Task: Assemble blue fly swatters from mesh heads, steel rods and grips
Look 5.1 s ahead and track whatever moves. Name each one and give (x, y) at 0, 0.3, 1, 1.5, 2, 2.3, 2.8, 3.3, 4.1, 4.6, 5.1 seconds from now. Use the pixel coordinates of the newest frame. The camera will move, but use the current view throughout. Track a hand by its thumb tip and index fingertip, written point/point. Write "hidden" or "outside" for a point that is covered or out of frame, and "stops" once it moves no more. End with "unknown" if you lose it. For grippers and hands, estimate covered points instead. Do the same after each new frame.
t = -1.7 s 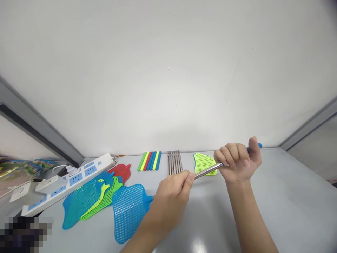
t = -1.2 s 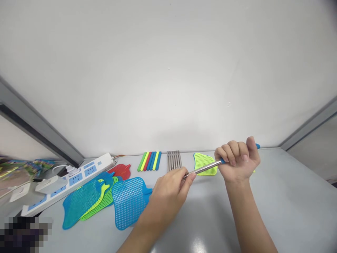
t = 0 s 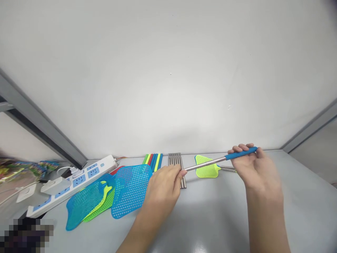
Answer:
blue fly swatter with steel rod and blue grip: (192, 168) (198, 175) (196, 179) (199, 182) (191, 172) (186, 170) (193, 176) (193, 178) (196, 175) (191, 169) (189, 169)
left hand: (182, 172)/(179, 183) (187, 178)/(184, 190) (188, 181)/(178, 198) (189, 184)/(178, 203) (186, 172)/(177, 193) (180, 171)/(171, 188) (185, 179)/(177, 196) (185, 177)/(179, 196) (191, 176)/(187, 193) (184, 172)/(184, 178) (180, 174)/(181, 184)
right hand: (254, 146)/(255, 148) (275, 152)/(274, 158) (271, 145)/(270, 161) (254, 151)/(275, 169) (255, 140)/(248, 139) (246, 145)/(248, 149) (265, 150)/(264, 160) (265, 148)/(260, 161) (261, 145)/(260, 153) (260, 145)/(258, 149) (256, 144)/(254, 146)

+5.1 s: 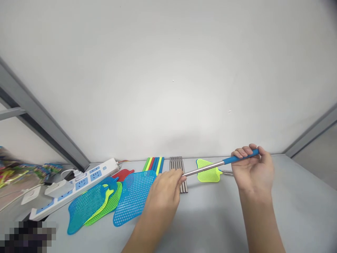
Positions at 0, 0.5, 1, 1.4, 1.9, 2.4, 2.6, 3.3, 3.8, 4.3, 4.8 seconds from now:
blue fly swatter with steel rod and blue grip: (191, 173) (188, 174) (188, 174) (190, 173) (187, 178) (190, 176) (191, 176) (195, 177) (193, 182) (193, 178) (189, 178)
left hand: (182, 177)/(183, 188) (180, 177)/(182, 185) (188, 179)/(183, 186) (187, 176)/(183, 185) (184, 179)/(178, 189) (184, 179)/(176, 192) (185, 179)/(176, 193) (188, 180)/(180, 195) (197, 182)/(188, 197) (195, 178)/(185, 192) (194, 177)/(184, 191)
right hand: (258, 148)/(256, 150) (253, 153)/(255, 157) (252, 152)/(255, 156) (260, 153)/(259, 162) (260, 153)/(255, 164) (264, 152)/(253, 167) (265, 151)/(253, 167) (256, 149)/(247, 165) (256, 145)/(251, 159) (252, 146)/(248, 159) (234, 145)/(232, 158)

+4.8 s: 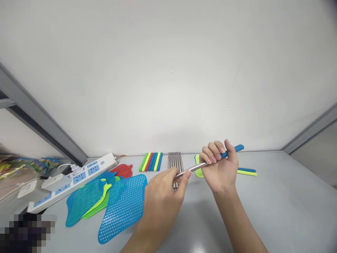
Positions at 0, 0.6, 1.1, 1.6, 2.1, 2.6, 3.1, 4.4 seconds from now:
blue fly swatter with steel rod and blue grip: (182, 174) (182, 173) (183, 172) (190, 171) (191, 173) (194, 171) (189, 172) (192, 176)
left hand: (186, 174)/(176, 187) (187, 172)/(178, 186) (187, 172)/(180, 185) (190, 175)/(182, 186) (186, 176)/(181, 187) (185, 177)/(178, 190) (181, 177)/(173, 190) (185, 183)/(180, 194)
right hand: (228, 142)/(225, 155) (225, 143)/(225, 155) (224, 143)/(224, 155) (224, 144)/(226, 155) (222, 146)/(226, 157) (230, 146)/(232, 154) (238, 144)/(236, 153) (247, 147)/(239, 163)

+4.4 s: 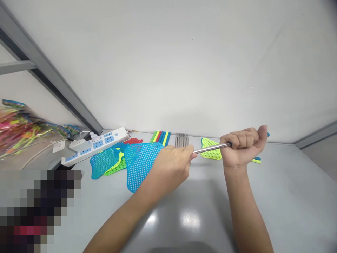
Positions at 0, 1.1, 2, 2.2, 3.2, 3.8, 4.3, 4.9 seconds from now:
blue fly swatter with steel rod and blue grip: (200, 151) (195, 139) (203, 140) (207, 140) (202, 139) (206, 146) stops
left hand: (193, 155)/(188, 164) (188, 143)/(180, 153) (188, 148)/(185, 146) (185, 146)/(185, 143) (161, 128)/(159, 123) (167, 132)/(164, 134) stops
right hand: (262, 130)/(249, 145) (234, 119)/(227, 130) (243, 119)/(237, 130) (248, 120)/(243, 131) (251, 125)/(254, 133) (265, 133)/(260, 145) (261, 133)/(255, 145) (263, 133)/(255, 145)

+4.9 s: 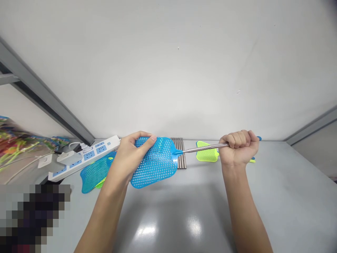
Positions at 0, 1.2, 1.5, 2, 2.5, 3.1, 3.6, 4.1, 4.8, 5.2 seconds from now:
blue fly swatter with steel rod and blue grip: (197, 149) (186, 146) (187, 147) (187, 147) (186, 148) (188, 147) (190, 148) (193, 148) stops
left hand: (157, 139)/(156, 139) (151, 134)/(151, 134) (151, 134)/(150, 135) (152, 135)/(151, 135) (151, 134)/(150, 136) (154, 134)/(154, 136) (155, 135)/(154, 137) (153, 133)/(153, 129) (150, 132)/(157, 135) (150, 132)/(160, 135)
right hand: (251, 134)/(246, 146) (224, 137)/(228, 141) (225, 136)/(229, 142) (226, 137)/(229, 142) (223, 139)/(226, 144) (224, 139)/(228, 143) stops

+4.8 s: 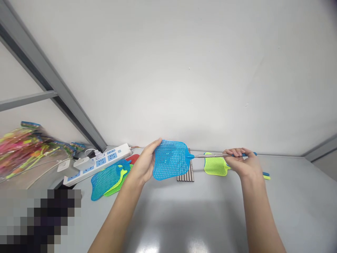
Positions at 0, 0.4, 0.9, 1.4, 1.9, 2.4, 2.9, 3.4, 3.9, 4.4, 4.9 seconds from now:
blue fly swatter with steel rod and blue grip: (205, 156) (204, 156) (197, 155) (200, 155) stops
left hand: (163, 140)/(170, 144) (164, 141)/(173, 144) (160, 138)/(172, 144) (164, 141)/(175, 144) (165, 142)/(175, 143) (167, 141)/(176, 142) (168, 141)/(177, 142) (170, 143)/(180, 143) (171, 145)/(180, 146) stops
right hand: (240, 150)/(244, 154) (239, 150)/(243, 154) (231, 150)/(236, 154) (235, 148)/(240, 153) stops

